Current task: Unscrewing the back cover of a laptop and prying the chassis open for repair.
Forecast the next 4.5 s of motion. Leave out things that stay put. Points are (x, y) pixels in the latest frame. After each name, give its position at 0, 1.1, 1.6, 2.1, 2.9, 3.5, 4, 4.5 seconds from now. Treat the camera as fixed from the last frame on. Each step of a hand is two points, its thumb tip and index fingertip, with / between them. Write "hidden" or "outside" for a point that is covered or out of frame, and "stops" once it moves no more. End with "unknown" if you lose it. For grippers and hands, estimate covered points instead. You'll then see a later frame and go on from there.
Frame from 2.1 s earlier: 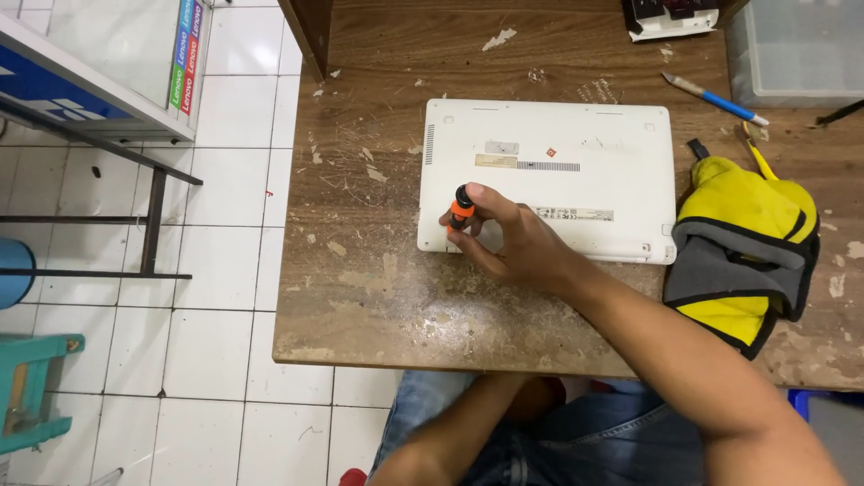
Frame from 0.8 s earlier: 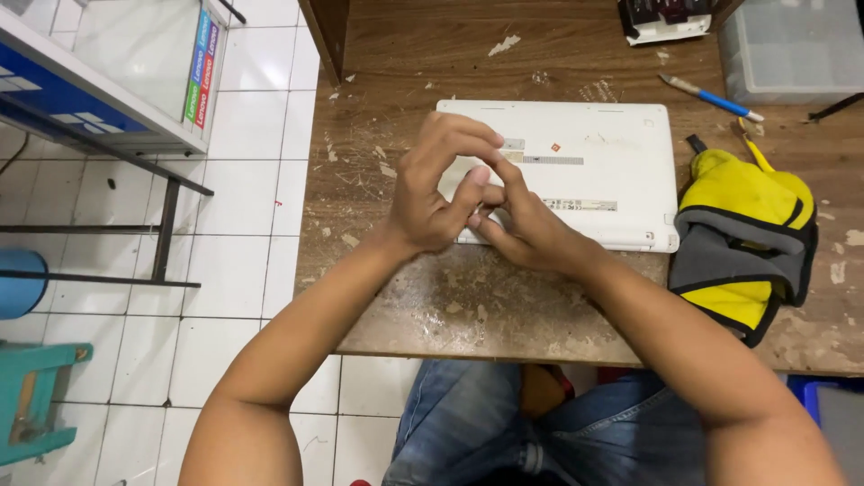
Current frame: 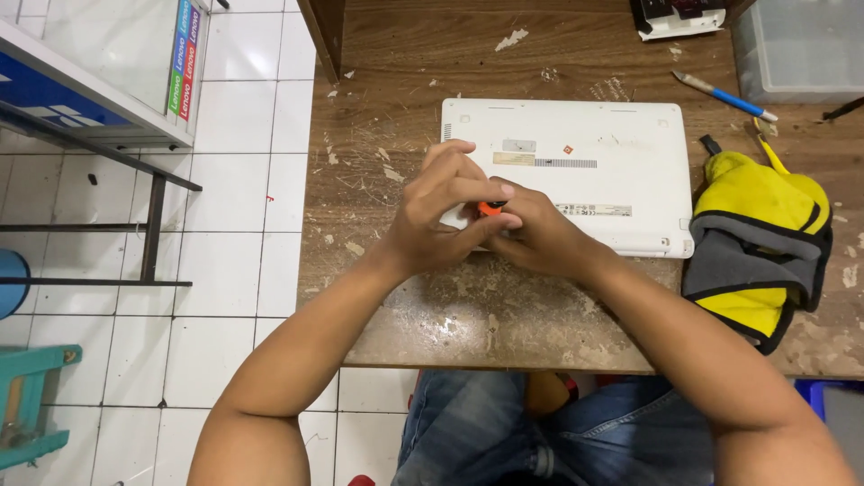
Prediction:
orange and black screwdriver: (491, 209) (472, 204) (485, 201) (486, 203) (486, 213) (498, 213) (489, 201) (487, 201)
left hand: (515, 221)/(516, 194) (489, 217)/(481, 194) (495, 205)/(497, 189) (486, 205)/(490, 195) (506, 224)/(506, 199) (511, 218)/(524, 200) (498, 214)/(496, 188) (499, 207)/(503, 189)
right hand: (471, 233)/(471, 225) (476, 230)/(475, 224) (482, 228)/(482, 231) (480, 234)/(475, 229) (477, 233)/(469, 228) (493, 238)/(484, 225) (488, 227)/(474, 223) (477, 234)/(471, 231)

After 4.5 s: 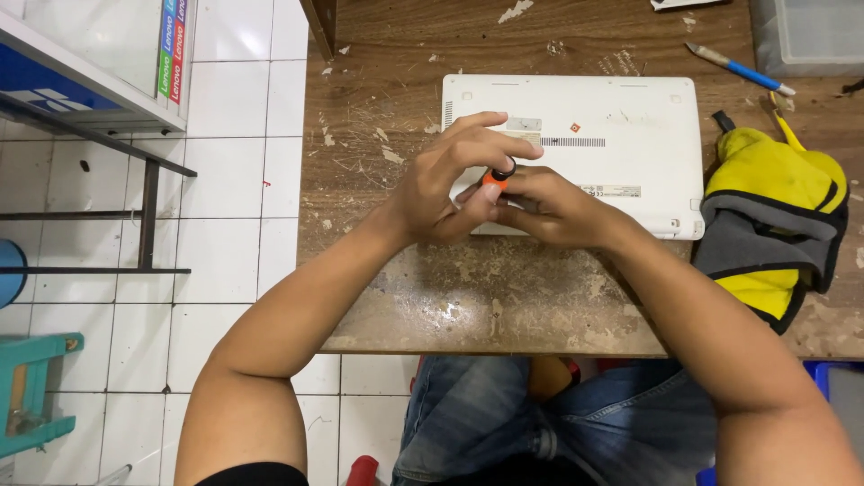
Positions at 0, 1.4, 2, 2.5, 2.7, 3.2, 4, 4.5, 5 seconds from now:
left hand: (506, 187)/(511, 168) (526, 203)/(505, 170) (513, 197)/(512, 169) (506, 202)/(509, 181) (509, 186)/(505, 176) (503, 183)/(512, 170) (525, 198)/(518, 162) stops

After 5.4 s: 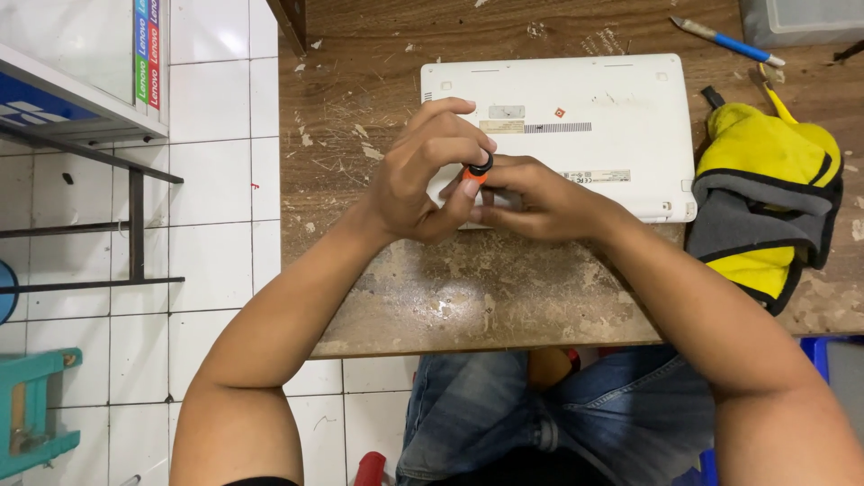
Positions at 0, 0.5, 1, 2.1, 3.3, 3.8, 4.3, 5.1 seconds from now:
left hand: (475, 183)/(483, 162) (472, 184)/(486, 167) (486, 191)/(481, 163) (503, 189)/(489, 159) (488, 192)/(490, 161) (506, 204)/(490, 166) (502, 184)/(495, 162) (489, 191)/(487, 165)
right hand: (461, 217)/(454, 211) (465, 219)/(452, 205) (459, 210)/(459, 201) (464, 219)/(475, 209) (459, 215)/(464, 203) (460, 213)/(466, 203) (469, 219)/(482, 210) (457, 212)/(464, 201)

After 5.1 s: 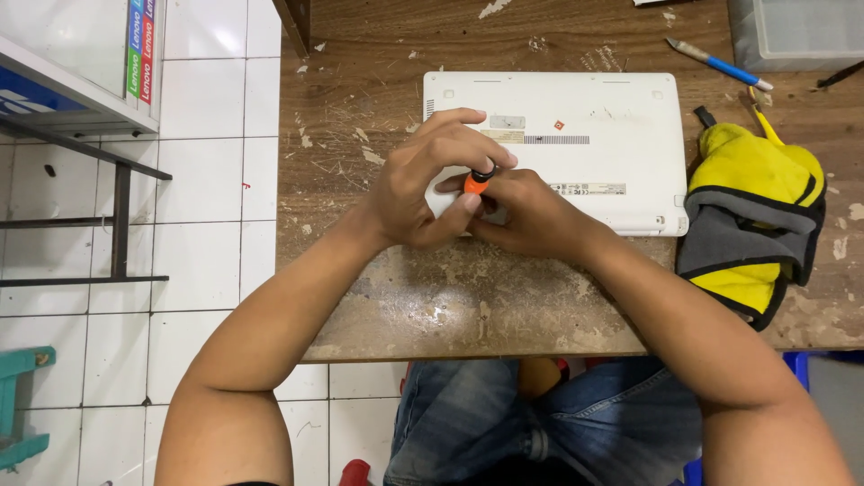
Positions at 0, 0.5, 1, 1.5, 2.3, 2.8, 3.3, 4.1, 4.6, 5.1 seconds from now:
orange and black screwdriver: (475, 185) (473, 186) (470, 183) (478, 182) (491, 176) stops
left hand: (495, 200)/(494, 174) (487, 203)/(488, 175) (494, 199)/(483, 169) (502, 199)/(495, 165) (497, 185)/(515, 159) stops

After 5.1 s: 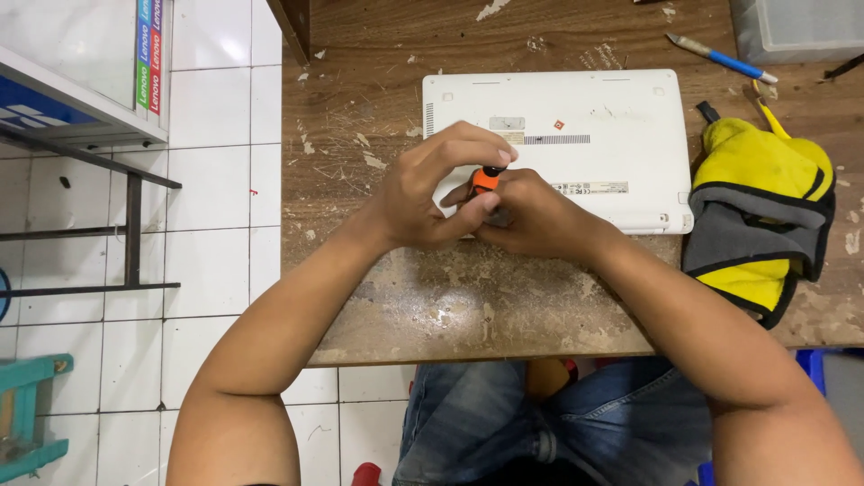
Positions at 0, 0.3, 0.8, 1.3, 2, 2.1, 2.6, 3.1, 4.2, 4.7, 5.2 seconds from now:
orange and black screwdriver: (485, 182) (489, 183) (486, 185) (479, 186) (478, 187) (474, 191) (465, 184) (467, 183) (475, 181) (482, 182) (487, 178)
left hand: (500, 198)/(510, 163) (511, 197)/(510, 164) (491, 188)/(509, 173) (497, 194)/(501, 172) (504, 198)/(492, 172) (505, 212)/(486, 173) (505, 208)/(479, 168) (507, 199)/(479, 163) (508, 203)/(493, 160) (509, 195)/(505, 164) (488, 185)/(510, 161)

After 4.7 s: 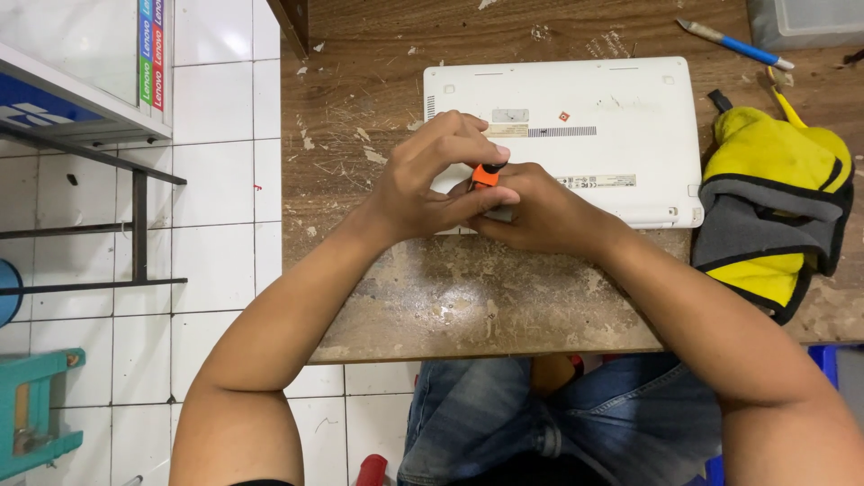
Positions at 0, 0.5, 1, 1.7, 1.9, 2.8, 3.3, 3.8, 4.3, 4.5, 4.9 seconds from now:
left hand: (512, 191)/(508, 159) (490, 181)/(513, 155) (508, 202)/(503, 157) (500, 197)/(499, 159) (504, 185)/(506, 161) (488, 187)/(492, 166) (493, 188)/(496, 165) (501, 196)/(499, 162) (510, 189)/(501, 158) (500, 191)/(506, 157) (508, 185)/(510, 154)

